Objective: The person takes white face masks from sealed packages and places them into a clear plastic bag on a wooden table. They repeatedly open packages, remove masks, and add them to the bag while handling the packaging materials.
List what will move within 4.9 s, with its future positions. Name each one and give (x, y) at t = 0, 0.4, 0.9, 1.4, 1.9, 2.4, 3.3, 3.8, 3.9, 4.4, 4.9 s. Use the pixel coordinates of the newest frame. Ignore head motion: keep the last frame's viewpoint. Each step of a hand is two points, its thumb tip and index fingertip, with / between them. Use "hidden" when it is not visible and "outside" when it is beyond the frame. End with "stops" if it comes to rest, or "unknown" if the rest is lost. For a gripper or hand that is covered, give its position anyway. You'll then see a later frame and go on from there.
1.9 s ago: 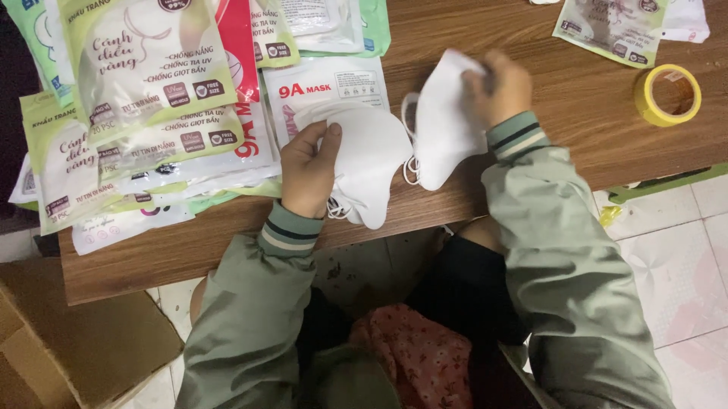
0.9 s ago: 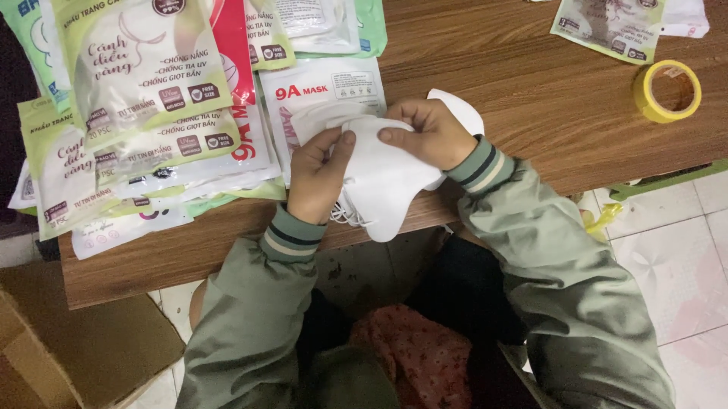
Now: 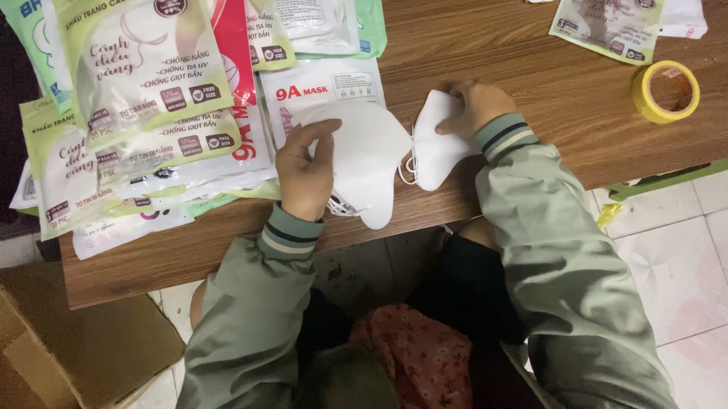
left hand: (327, 134)/(336, 118) (332, 137)/(332, 115) (338, 141)/(339, 120) (337, 142)/(340, 123) (336, 141)/(339, 124) (336, 142)/(339, 124) (336, 144)/(342, 129) stops
right hand: (437, 127)/(453, 95) (437, 127)/(456, 96) (436, 125)/(456, 97) (435, 126)/(452, 104) (435, 123)/(454, 101) (432, 125)/(452, 98) (443, 122)/(459, 95) (441, 126)/(460, 99) (442, 126)/(461, 97) (446, 122)/(460, 99) (463, 107)/(466, 95)

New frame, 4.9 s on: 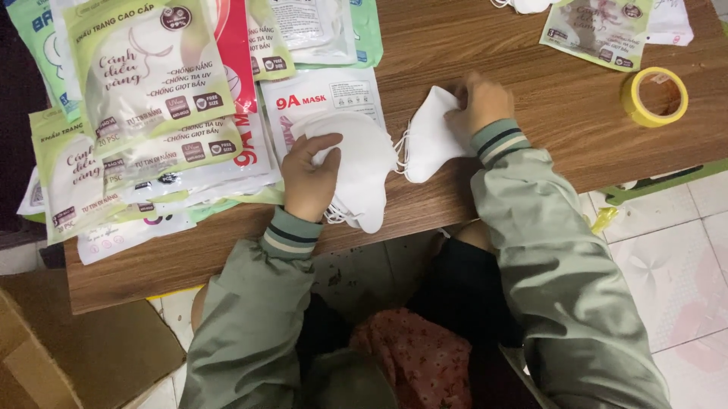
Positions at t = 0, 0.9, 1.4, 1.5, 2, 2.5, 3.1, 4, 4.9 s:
stack of white face masks: (357, 170) (355, 172) (356, 173) (356, 173) (354, 180) (355, 172) (356, 170) (340, 139) (381, 179)
white folded face mask: (433, 136) (401, 135) (424, 145) (439, 165) (371, 182) (360, 172) (359, 170) (341, 137) hidden
white folded face mask: hidden (451, 101) (451, 101) (451, 101) (451, 101) (451, 101) (451, 101) (446, 111) (388, 177)
left hand: (334, 151)/(341, 137) (336, 132)/(344, 134) (317, 124)/(341, 130) (317, 125)/(341, 132) (353, 141)/(348, 142) (332, 142)/(335, 150) (324, 139)/(325, 134) (302, 127)/(313, 139) (355, 142)/(365, 136)
right hand: (457, 113)/(460, 101) (394, 119)/(402, 112) (416, 111)/(404, 104) (426, 115)/(414, 103) (362, 143)/(364, 140) (436, 111)/(460, 83) (441, 117)/(457, 98) (466, 88)/(475, 63) (384, 157)/(385, 138)

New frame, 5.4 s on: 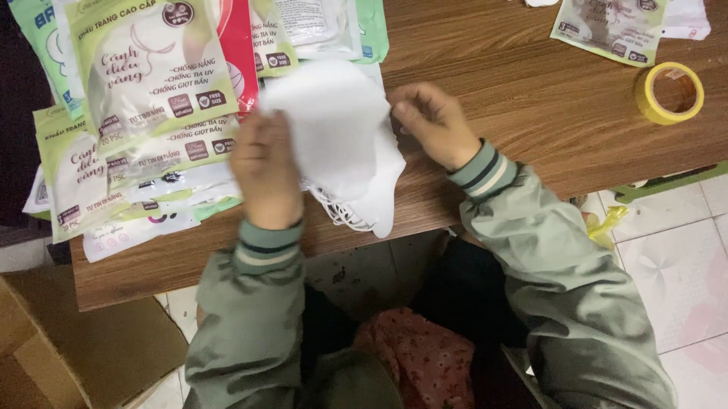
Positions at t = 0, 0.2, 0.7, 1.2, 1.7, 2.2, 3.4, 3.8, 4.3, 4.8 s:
stack of white face masks: (328, 127) (243, 116) (219, 121) (246, 120) (325, 148) (327, 148) (331, 150) (333, 150) (340, 162) (367, 173)
thick stack of white face masks: (381, 187) (351, 166) (336, 171) (428, 104) (462, 106) stops
white folded face mask: (328, 127) (241, 117) (215, 122) (242, 120) (324, 148) (326, 148) (331, 150) (332, 151) hidden hidden
white folded face mask: hidden hidden hidden hidden hidden (466, 107) (466, 107) (468, 109) (395, 165) (370, 173)
left hand: (279, 113)/(283, 113) (175, 106)/(183, 108) (155, 113)/(166, 107) (189, 112)/(193, 105) (279, 118)/(281, 131) (282, 120)/(285, 124) (288, 122)/(294, 127) (290, 123)/(295, 129) (323, 129)/(329, 120) (347, 139)/(354, 128)
right hand: (395, 104)/(390, 97) (359, 155)/(365, 110) (354, 168)/(362, 107) (455, 99)/(467, 58) (470, 98)/(489, 73) (471, 100)/(493, 77) (464, 99)/(480, 72) (482, 75)/(491, 72) (392, 122)/(397, 114) (369, 133)/(375, 125)

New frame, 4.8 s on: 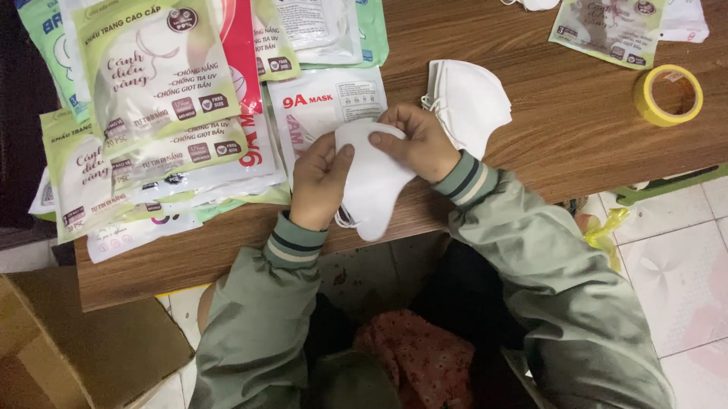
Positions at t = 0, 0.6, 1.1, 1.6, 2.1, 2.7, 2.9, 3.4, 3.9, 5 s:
stack of white face masks: (369, 176) (366, 174) (364, 171) (364, 171) (356, 168) (367, 181) stops
white folded face mask: (371, 176) (369, 174) (367, 171) (366, 171) (358, 168) hidden hidden hidden hidden hidden
white folded face mask: (472, 105) (472, 105) (472, 105) (463, 117) (445, 133) (374, 184) (368, 181) (375, 180) stops
right hand: (370, 137)/(376, 128) (400, 107)/(402, 94) (456, 106)/(481, 69) (453, 107)/(481, 76) (448, 90)/(456, 85) (375, 141)/(376, 133) (433, 94)/(436, 86) (451, 105)/(473, 71) (454, 106)/(478, 85) (456, 102)/(476, 66)

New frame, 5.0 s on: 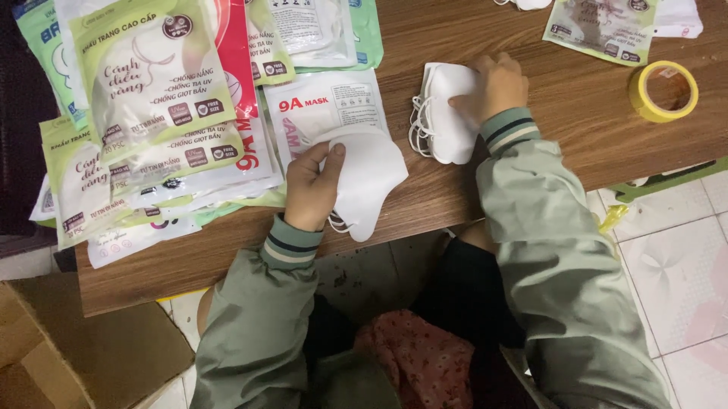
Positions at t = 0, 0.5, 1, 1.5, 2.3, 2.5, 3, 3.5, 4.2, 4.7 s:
white folded face mask: (452, 111) (447, 95) (389, 173) (376, 187) (368, 179) (369, 179) (367, 179) (358, 172) hidden hidden
white folded face mask: hidden hidden (457, 107) (457, 107) (457, 107) (457, 107) (449, 113) (429, 137) (368, 188) (368, 183)
right hand: (452, 102)/(471, 66) (471, 60)/(480, 60) (387, 133)/(388, 128) (370, 146)/(369, 143) (440, 111)/(463, 69) (440, 112)/(464, 70) (444, 107)/(460, 92) (443, 117)/(432, 89) (368, 159)/(371, 151) (378, 138)/(377, 130)

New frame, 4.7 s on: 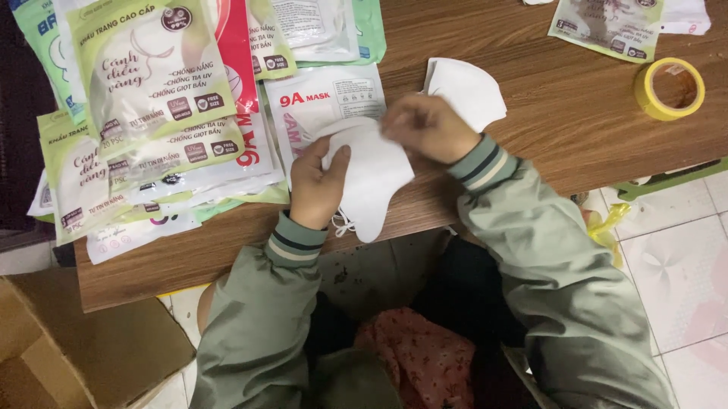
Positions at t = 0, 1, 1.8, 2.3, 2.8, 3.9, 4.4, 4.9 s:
stack of white face masks: (366, 176) (364, 172) (364, 169) (351, 172) (365, 168) stops
white folded face mask: (468, 95) (468, 95) (460, 105) (396, 146) (366, 167) stops
right hand: (380, 133)/(379, 125) (456, 104)/(475, 78) (472, 81)/(481, 72) (402, 114)/(401, 111) (397, 114)/(395, 102) (455, 100)/(480, 65) (459, 101)/(475, 64) (459, 102)/(481, 83)

